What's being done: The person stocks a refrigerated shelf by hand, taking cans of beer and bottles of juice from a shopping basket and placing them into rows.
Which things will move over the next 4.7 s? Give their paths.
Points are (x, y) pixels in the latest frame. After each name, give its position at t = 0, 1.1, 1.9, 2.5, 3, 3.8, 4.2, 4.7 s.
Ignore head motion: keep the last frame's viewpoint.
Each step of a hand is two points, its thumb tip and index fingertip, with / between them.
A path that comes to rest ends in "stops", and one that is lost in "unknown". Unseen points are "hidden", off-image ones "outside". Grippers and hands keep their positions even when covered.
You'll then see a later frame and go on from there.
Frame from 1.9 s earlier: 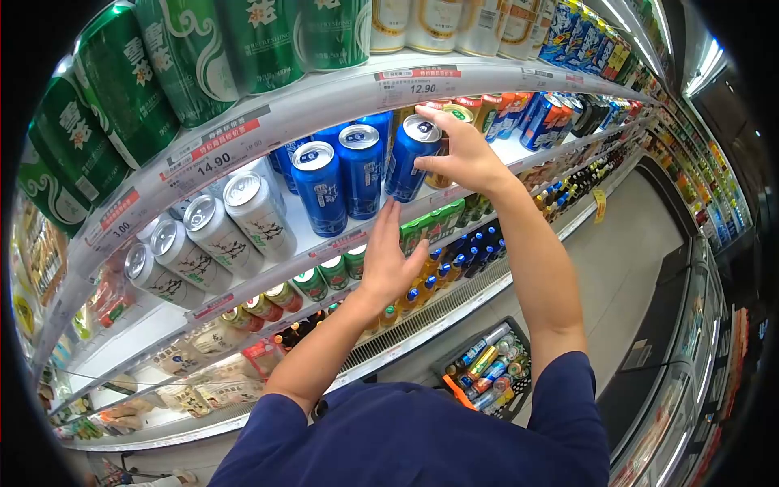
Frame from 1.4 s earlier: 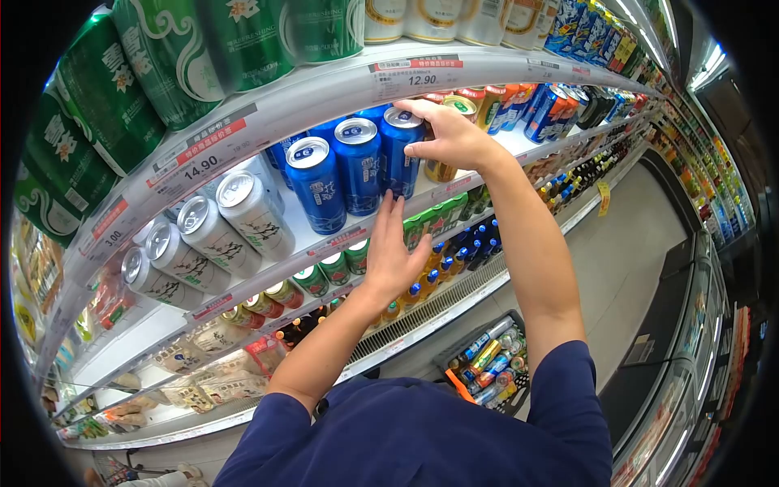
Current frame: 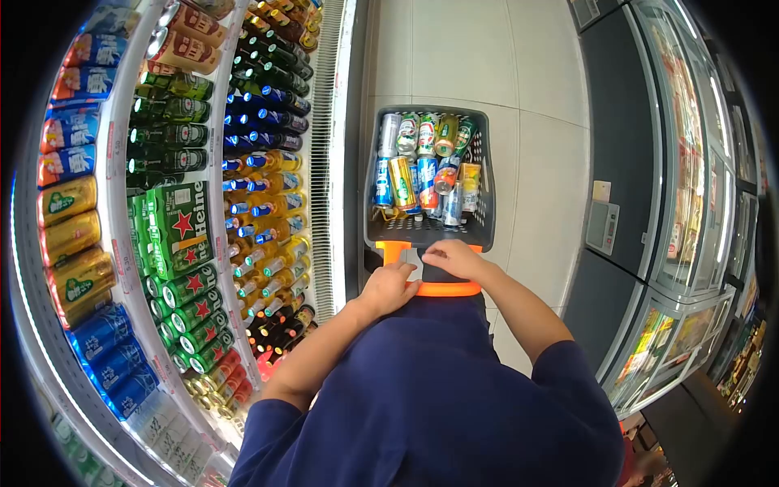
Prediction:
gold beer can with green label: (403, 183) (404, 185) (197, 255) (61, 239) (75, 234) (73, 242) stops
left hand: (417, 283)/(413, 268) (383, 228)/(364, 201) (241, 289)/(219, 259) (176, 293)/(144, 283) (194, 296)/(171, 281) (342, 274)/(338, 260) (374, 256)/(369, 247) (385, 262)/(380, 254)
right hand: (423, 264)/(429, 254) (427, 194)/(425, 165) (222, 300)/(203, 246) (80, 265)/(65, 233) (97, 247)/(81, 226) (449, 243)/(456, 236) (449, 178)/(462, 178) (437, 136)/(454, 143)

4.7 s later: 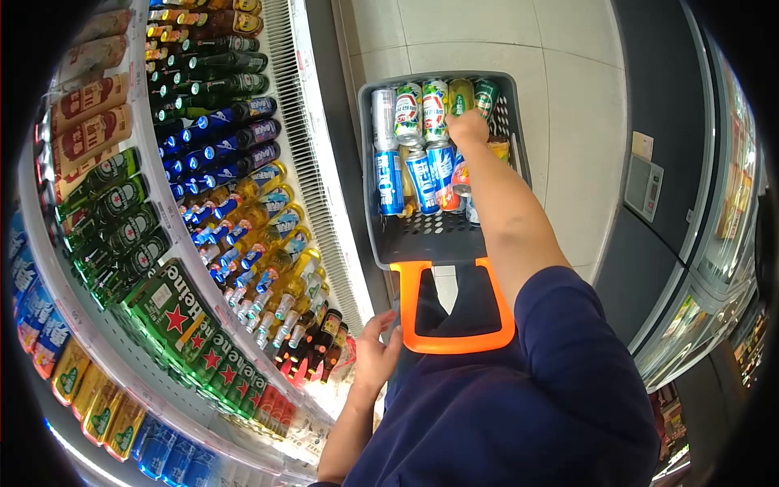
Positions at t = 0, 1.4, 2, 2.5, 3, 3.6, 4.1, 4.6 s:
gold beer can with green label: (460, 100) (173, 424) (67, 394) (73, 382) stops
dark shopping basket with orange handle: (441, 170) (441, 170) (441, 170) (441, 170) (441, 170) (450, 166) (450, 157) (437, 106)
left hand: (398, 328)/(393, 313) (219, 441)/(190, 412) (104, 413)/(94, 400) (105, 403)/(93, 393) (211, 364)/(186, 343) (438, 342)/(429, 336) (440, 330)/(430, 329) (424, 272)/(412, 270)
right hand: (447, 114)/(472, 118) (201, 439)/(173, 405) (88, 403)/(63, 384) (93, 390)/(75, 372) (230, 350)/(206, 328) (480, 330)/(491, 330) (486, 321)/(495, 318) (480, 265)/(490, 259)

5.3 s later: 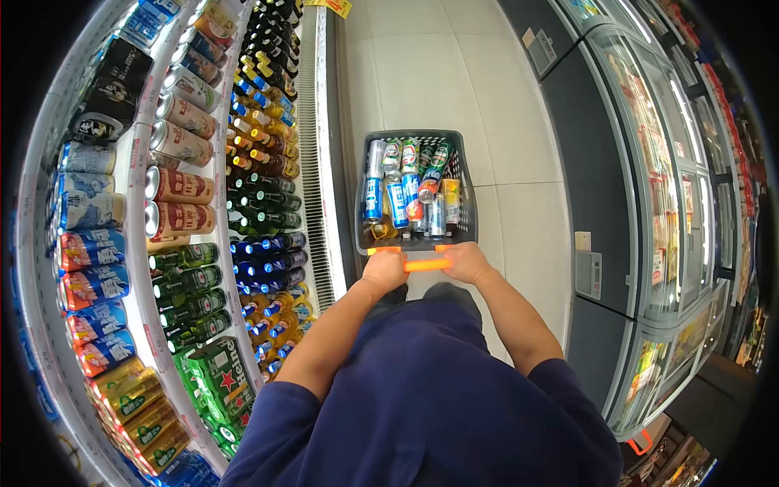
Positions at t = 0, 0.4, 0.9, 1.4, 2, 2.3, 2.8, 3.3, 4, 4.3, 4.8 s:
orange and blue beer can: (430, 184) (430, 184) (430, 184) (417, 134) (419, 120) (393, 102) (231, 141) (137, 246) (97, 337) (101, 327) (100, 318)
dark shopping basket with orange handle: (416, 191) (406, 163) (404, 146) (406, 155) stops
left hand: (406, 268)/(401, 267) (406, 230)/(402, 229) (406, 205)/(403, 205) (411, 159)/(401, 171) (414, 161)/(401, 162) (390, 142)/(368, 111) (274, 158)/(244, 163) (183, 243)/(162, 253) (120, 319)/(112, 338) (118, 314)/(113, 338) (121, 304)/(111, 331)
right hand: (442, 267)/(448, 263) (441, 226)/(445, 223) (442, 201)/(450, 196) (415, 139)/(425, 151) (422, 130)/(430, 128) (411, 112)/(400, 95) (240, 145)/(225, 111) (156, 263)/(139, 241) (120, 341)/(100, 310) (132, 333)/(112, 305) (139, 322)/(118, 295)

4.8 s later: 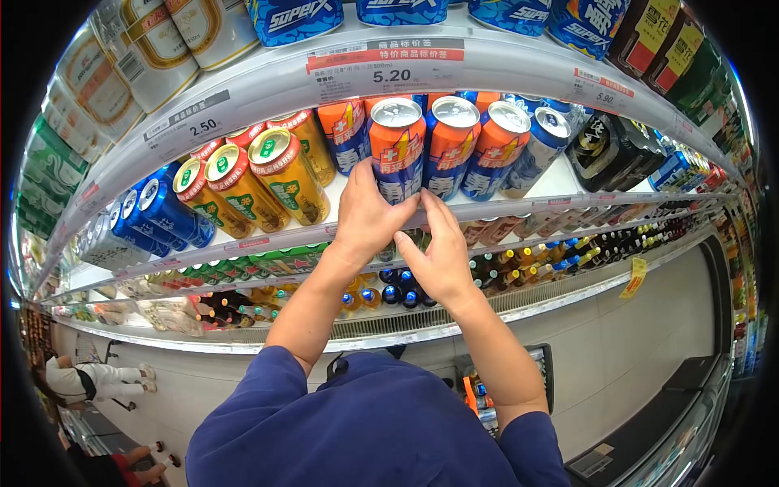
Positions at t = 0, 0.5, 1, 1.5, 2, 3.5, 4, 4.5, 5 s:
orange and blue beer can: (503, 394) (503, 394) (503, 394) (503, 394) (511, 394) (379, 273) (322, 195) (338, 168) (345, 166)
left hand: (415, 196)/(375, 159) (418, 200)/(376, 162) (465, 302)/(468, 284) (502, 404)/(506, 400) (507, 419)/(511, 415) (392, 305)/(373, 261) (357, 261)/(306, 219) (373, 255)/(330, 210) (374, 250)/(336, 210)
right hand: (398, 237)/(426, 193) (418, 263)/(440, 218) (489, 392)/(494, 385) (483, 411)/(484, 416) (503, 390)/(500, 400) (374, 310)/(357, 244) (317, 217)/(292, 146) (330, 182)/(313, 121) (337, 169)/(321, 109)

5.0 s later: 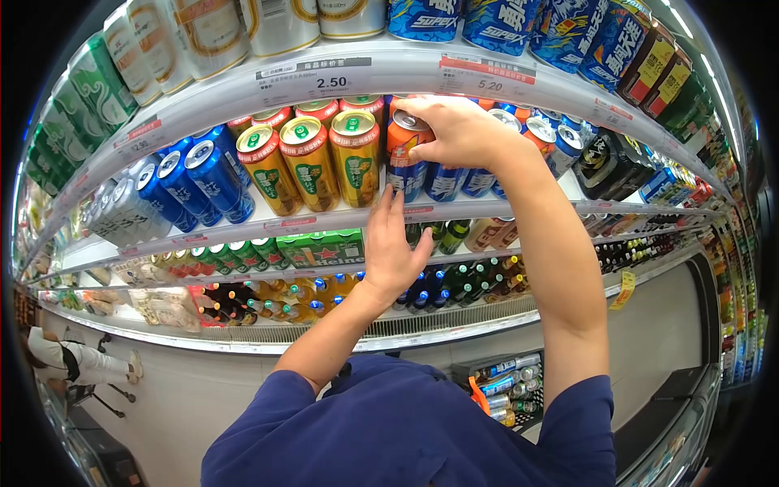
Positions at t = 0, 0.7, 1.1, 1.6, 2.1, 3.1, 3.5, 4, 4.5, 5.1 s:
tall white and blue beer can: (487, 416) (487, 416) (487, 416) (487, 416) (485, 415) (533, 405) (527, 371) (530, 302) (542, 278) (589, 172)
dark shopping basket with orange handle: (504, 387) (504, 387) (504, 387) (516, 399) (507, 394) stops
left hand: (425, 231)/(397, 191) (440, 262)/(432, 230) (476, 370)/(484, 361) (496, 412)/(502, 410) (512, 409)/(516, 406) (522, 400)/(540, 387) (508, 394)/(523, 364) (537, 331)/(535, 304) (550, 308)/(539, 285) (586, 215)/(565, 177)
right hand: (412, 152)/(402, 102) (462, 186)/(456, 147) (476, 397)/(491, 382) (487, 426)/(491, 424) (476, 416)/(473, 427) (529, 419)/(540, 412) (538, 382)/(555, 356) (543, 327)/(548, 304) (524, 319)/(551, 291) (572, 203)/(594, 187)

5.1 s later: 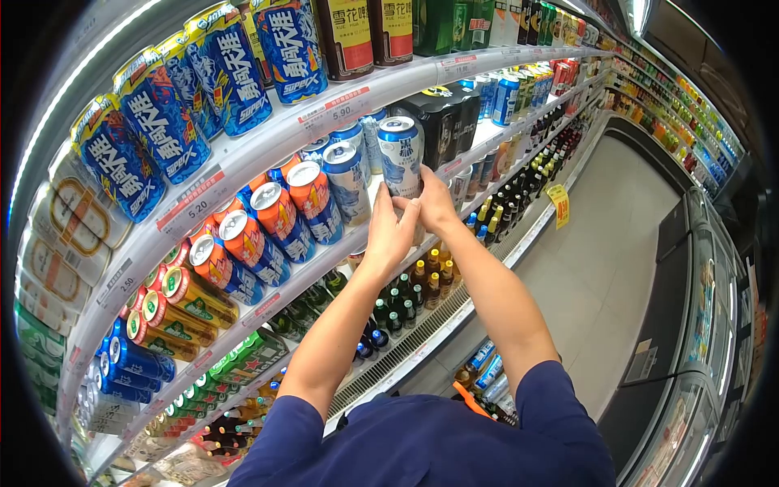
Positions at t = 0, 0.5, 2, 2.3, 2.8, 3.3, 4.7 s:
tall white and blue beer can: (400, 157) (385, 154) stops
short white and blue beer can: (497, 387) (497, 387) (497, 387) (497, 387) (501, 384) (517, 381) (434, 270)
left hand: (412, 203)/(375, 182) (417, 199)/(378, 184) (478, 372)/(478, 368) (499, 373)/(498, 370) (495, 391)/(494, 388) (502, 389)/(503, 378) (443, 304)/(417, 286)
right hand: (392, 202)/(410, 167) (383, 189)/(398, 160) (512, 418)/(513, 423) (496, 402)/(500, 407) (489, 389)/(499, 396) (519, 393)/(525, 392) (423, 294)/(441, 268)

